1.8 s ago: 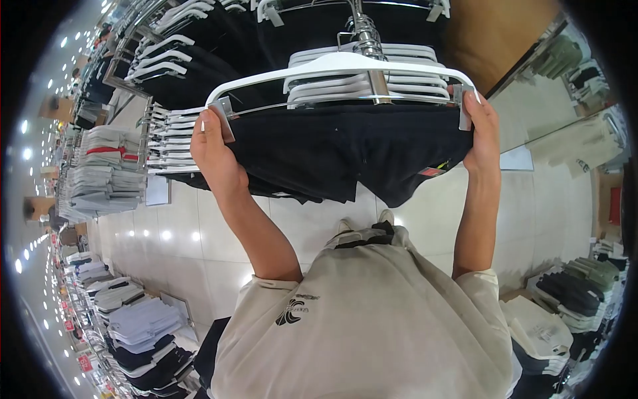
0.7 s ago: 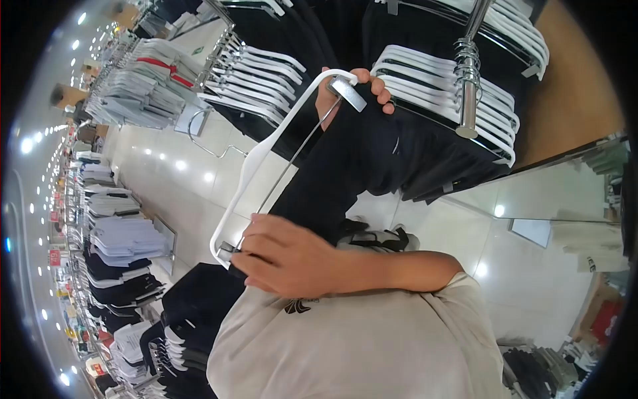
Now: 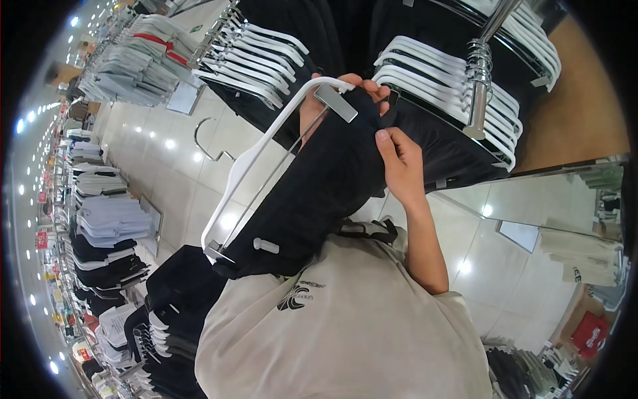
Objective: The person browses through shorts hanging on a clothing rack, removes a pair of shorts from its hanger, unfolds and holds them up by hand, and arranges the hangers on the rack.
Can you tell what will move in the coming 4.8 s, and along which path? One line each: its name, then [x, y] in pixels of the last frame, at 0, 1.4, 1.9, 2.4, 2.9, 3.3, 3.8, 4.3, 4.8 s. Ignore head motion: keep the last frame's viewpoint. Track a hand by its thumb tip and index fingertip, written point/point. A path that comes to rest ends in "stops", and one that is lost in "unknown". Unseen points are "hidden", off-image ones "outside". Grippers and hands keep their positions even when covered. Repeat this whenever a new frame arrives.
black shorts on a white clip hanger: [314, 190] [383, 177] [448, 134] [462, 135] [460, 146] [487, 156] [508, 182] [496, 175] [492, 169]
left hand: [311, 75]/[356, 76] [304, 115]/[351, 119] [361, 160]/[363, 131] [341, 153]/[358, 135] [334, 145]/[340, 140] [374, 128]/[372, 126] [505, 177]/[495, 161] [498, 180]/[494, 186] [492, 178]/[487, 171]
right hand: [378, 133]/[374, 143] [520, 125]/[503, 120] [589, 152]/[581, 139] [578, 170]/[572, 158] [572, 174]/[565, 162] [582, 195]/[577, 180] [592, 220]/[589, 207] [590, 212]/[585, 197] [587, 208]/[583, 194]

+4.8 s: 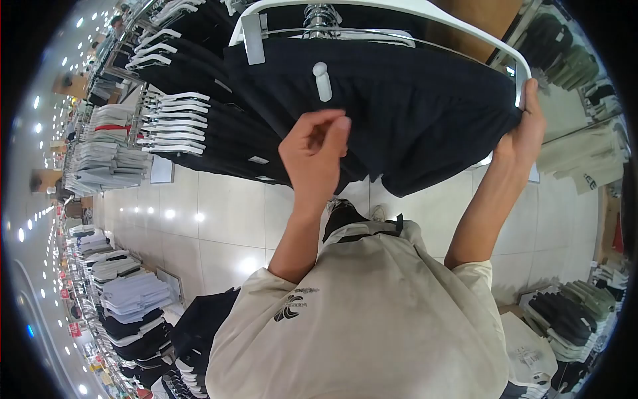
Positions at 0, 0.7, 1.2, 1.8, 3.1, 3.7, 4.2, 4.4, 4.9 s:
black shorts on a white clip hanger: [384, 110] [390, 115] [389, 115] [386, 112] [383, 116] [383, 117] [382, 117] [383, 113] [384, 83]
left hand: [342, 118]/[339, 114] [351, 116]/[352, 120] [329, 129]/[335, 133] [340, 114]/[347, 112] [363, 133]/[345, 126] [364, 130]/[357, 133] [346, 140]/[342, 142] [315, 142]/[303, 136] [300, 145]/[305, 152]
right hand: [531, 82]/[516, 70] [531, 89]/[517, 78] [529, 89]/[516, 77] [529, 86]/[513, 75] [519, 87]/[503, 76] [521, 92]/[502, 78] [526, 93]/[505, 79] [532, 94]/[513, 82] unknown

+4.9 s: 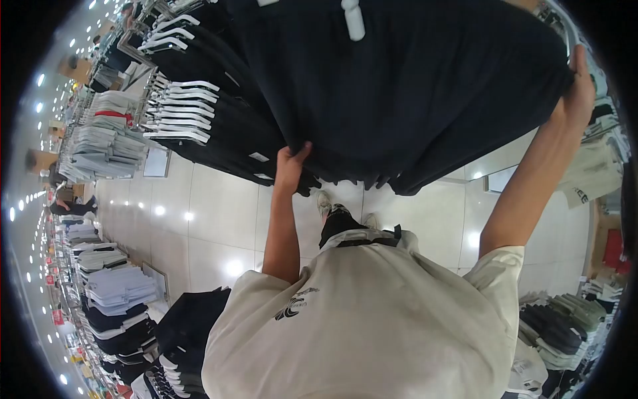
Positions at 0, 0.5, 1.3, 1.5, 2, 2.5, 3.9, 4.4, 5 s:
black shorts on a white clip hanger: [399, 85] [368, 66] [365, 55] [393, 59] [371, 65] [395, 18] [333, 68] [341, 72] [349, 81]
left hand: [307, 141]/[312, 148] [212, 119]/[229, 120] [261, 145]/[247, 127] [308, 166]/[307, 162] [249, 130]/[253, 149] [229, 131]/[235, 141] unknown

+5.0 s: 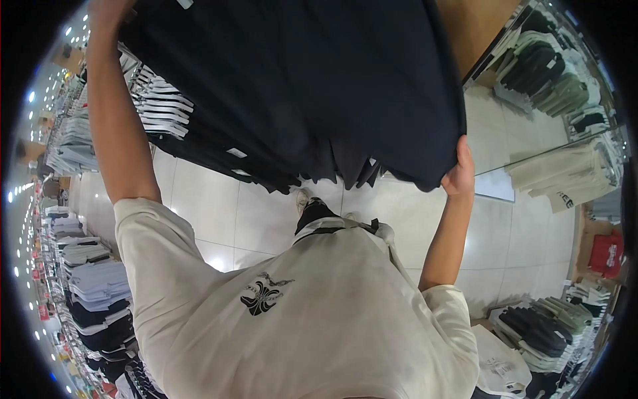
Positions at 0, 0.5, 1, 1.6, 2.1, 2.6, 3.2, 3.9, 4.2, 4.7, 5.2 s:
black shorts on a white clip hanger: [314, 75] [314, 84] [325, 83] [358, 91] [355, 82] [342, 60] [373, 111] [423, 98] [471, 77] [480, 70] [426, 119]
right hand: [464, 137]/[441, 126] [474, 136]/[454, 122] [495, 147]/[477, 127] [497, 162]/[479, 152] [487, 166]/[467, 150] [442, 172]/[433, 174] [549, 126]/[561, 115] [603, 134]/[597, 123] unknown

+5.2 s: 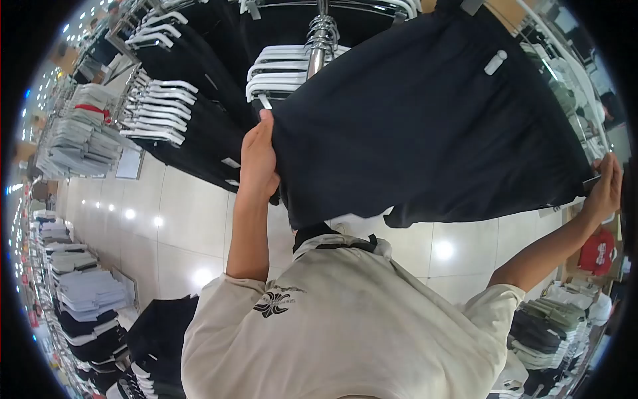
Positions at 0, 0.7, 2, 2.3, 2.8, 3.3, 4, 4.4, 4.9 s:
black shorts on a white clip hanger: [429, 135] [433, 135] [170, 260] [174, 267] [205, 234] [319, 135] [299, 141] [290, 151] [299, 138]
left hand: [269, 110]/[294, 115] [289, 140]/[289, 135] [134, 279]/[157, 252] [112, 273]/[145, 257] [104, 178]/[160, 182] [262, 179]/[262, 152] [226, 184]/[233, 179] [206, 185]/[214, 197] [235, 211]/[238, 193]
right hand: [609, 156]/[606, 151] [600, 151]/[597, 145] [261, 197]/[275, 158] [265, 186]/[275, 152] [367, 127]/[360, 103] [555, 64]/[547, 54] [519, 65]/[521, 58] [506, 68]/[510, 61] [540, 48]/[545, 44]

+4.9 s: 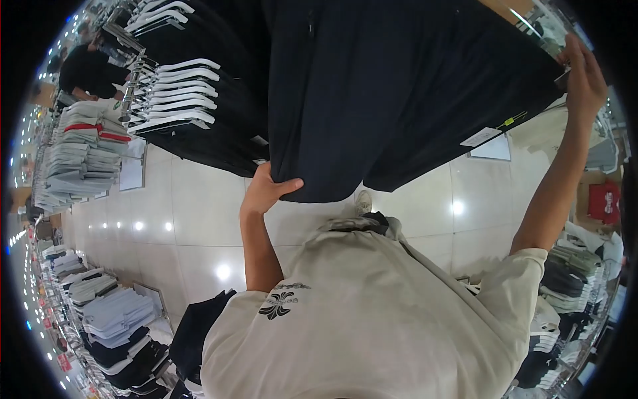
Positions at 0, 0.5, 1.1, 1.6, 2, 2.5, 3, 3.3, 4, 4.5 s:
black shorts on a white clip hanger: [399, 90] [394, 99] [428, 89] [440, 103] [416, 105] [419, 112] [407, 93] [410, 86] [389, 99] [395, 92]
left hand: [304, 180]/[298, 162] [263, 166]/[275, 144] [321, 193]/[327, 186] [286, 152]/[317, 145] [265, 156]/[289, 143] [263, 159]/[293, 146] [299, 159]/[305, 130] [332, 154]/[331, 154] [292, 167]/[296, 132] [283, 165]/[288, 130]

